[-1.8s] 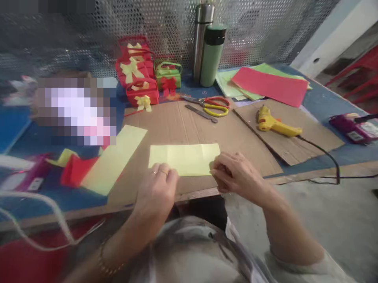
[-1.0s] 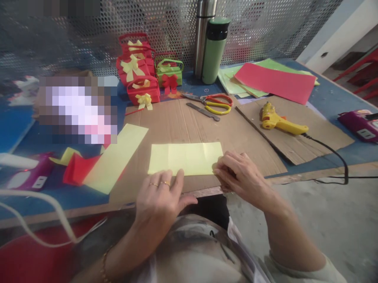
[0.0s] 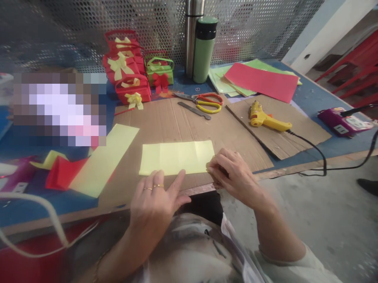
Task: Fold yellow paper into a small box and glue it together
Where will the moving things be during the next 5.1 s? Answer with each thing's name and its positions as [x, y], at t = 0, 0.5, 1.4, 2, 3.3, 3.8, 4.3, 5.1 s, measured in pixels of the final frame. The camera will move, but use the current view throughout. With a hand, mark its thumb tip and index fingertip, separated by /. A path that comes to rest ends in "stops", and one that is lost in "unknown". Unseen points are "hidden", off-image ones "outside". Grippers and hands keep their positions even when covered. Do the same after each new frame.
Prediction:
left hand: [188, 194]/[184, 171] [187, 195]/[184, 171] [181, 189]/[184, 168] [181, 189]/[182, 168] [147, 173]/[147, 179] [150, 172]/[147, 180] [151, 171]/[147, 180] [147, 172]/[142, 178]
right hand: [209, 167]/[212, 174] [217, 168]/[209, 169] [196, 181]/[202, 184] [190, 185]/[194, 177] [189, 193]/[187, 172] [191, 191]/[188, 172] stops

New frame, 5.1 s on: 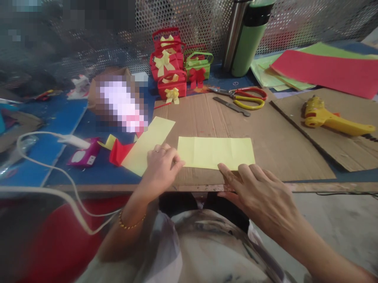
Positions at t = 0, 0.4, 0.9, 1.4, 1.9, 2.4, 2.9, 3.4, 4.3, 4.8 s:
left hand: [180, 160]/[175, 165] [176, 160]/[176, 162] [176, 178]/[188, 166] [179, 177]/[191, 163] [180, 180]/[203, 163] [185, 177]/[216, 163] [182, 177]/[212, 163] [178, 177]/[213, 162] [177, 179]/[184, 163] [177, 176]/[188, 162]
right hand: [224, 184]/[222, 166] [224, 183]/[222, 165] [222, 184]/[222, 166] [222, 184]/[221, 166] [220, 185]/[222, 166] [222, 187]/[220, 166] [226, 185]/[230, 171] [249, 189]/[256, 175] [218, 187]/[216, 172] [207, 201]/[214, 170]

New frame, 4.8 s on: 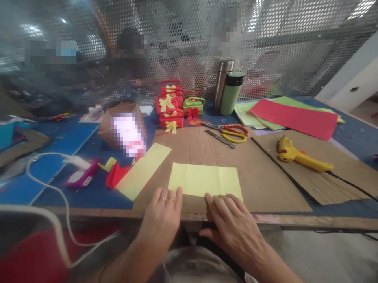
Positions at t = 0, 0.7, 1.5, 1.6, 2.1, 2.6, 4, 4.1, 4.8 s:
left hand: [170, 203]/[181, 189] [177, 207]/[198, 190] [177, 202]/[200, 189] [178, 203]/[201, 189] [163, 204]/[172, 189] [193, 208]/[201, 192] [196, 205]/[206, 191] [197, 205]/[212, 192] [173, 203]/[184, 190]
right hand: [197, 232]/[205, 198] [209, 220]/[208, 198] [209, 221]/[214, 200] [202, 223]/[206, 201] [205, 221]/[205, 197] [198, 222]/[203, 202] [225, 218]/[231, 202] [233, 218]/[241, 204] [209, 219]/[215, 200]

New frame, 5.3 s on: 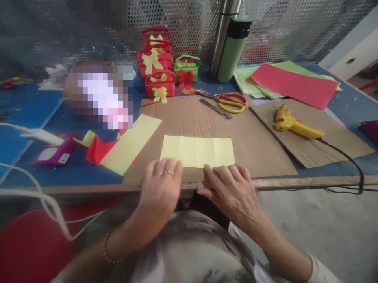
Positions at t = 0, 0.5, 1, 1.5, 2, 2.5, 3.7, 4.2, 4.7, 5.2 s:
left hand: [174, 175]/[182, 163] [187, 175]/[198, 162] [191, 175]/[207, 164] [160, 177]/[165, 163] [210, 174]/[215, 165] [208, 176]/[216, 166] [206, 176]/[215, 167] [207, 177]/[219, 165] [208, 174]/[218, 166] [212, 176]/[222, 168]
right hand: [197, 192]/[204, 168] [218, 185]/[223, 168] [213, 185]/[215, 171] [226, 175]/[223, 172] [231, 170]/[232, 178] [228, 157]/[231, 161] [217, 152]/[219, 156] [218, 151]/[219, 155] [219, 153]/[220, 153] [218, 152]/[222, 154]

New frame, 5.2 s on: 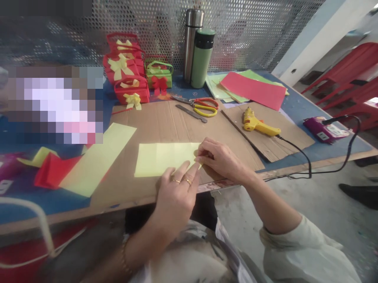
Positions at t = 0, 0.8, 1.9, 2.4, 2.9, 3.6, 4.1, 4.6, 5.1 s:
creased yellow paper strip: [169, 159] [171, 159] [171, 159] [171, 159] [171, 158] [171, 159] [174, 156] [184, 148] [184, 148]
left hand: [192, 183]/[201, 173] [193, 172]/[202, 170] [192, 173]/[200, 170] [191, 173]/[200, 171] [190, 174]/[200, 170] [190, 174]/[200, 171] [205, 190]/[201, 172] [186, 164]/[187, 164] [193, 165]/[187, 176]
right hand: [197, 157]/[200, 159] [199, 152]/[201, 155] [209, 162]/[206, 162] [203, 163]/[209, 163] [205, 158]/[213, 160] [209, 154]/[216, 155] [214, 150]/[214, 154] [203, 177]/[206, 178] [203, 177]/[206, 178]

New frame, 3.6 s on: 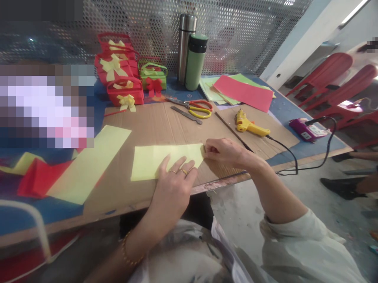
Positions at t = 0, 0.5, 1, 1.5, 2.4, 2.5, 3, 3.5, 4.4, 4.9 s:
creased yellow paper strip: [168, 160] [170, 158] [181, 150] [181, 149] [183, 150] [183, 150] [182, 149] [183, 150] [180, 149] [178, 149]
left hand: [188, 176]/[197, 172] [202, 190]/[198, 172] [183, 165]/[184, 165] [190, 166]/[184, 178] [182, 169]/[176, 180] [182, 169]/[175, 181] [194, 167]/[179, 181] [184, 170]/[175, 178] [200, 193]/[190, 170] [199, 196]/[189, 171]
right hand: [205, 155]/[211, 155] [210, 150]/[210, 154] [200, 178]/[203, 178] [201, 178]/[203, 179] [200, 178]/[204, 177] [200, 177]/[203, 177] [200, 178]/[204, 177] [201, 178]/[203, 177] [201, 178]/[203, 179] [187, 185]/[194, 168]

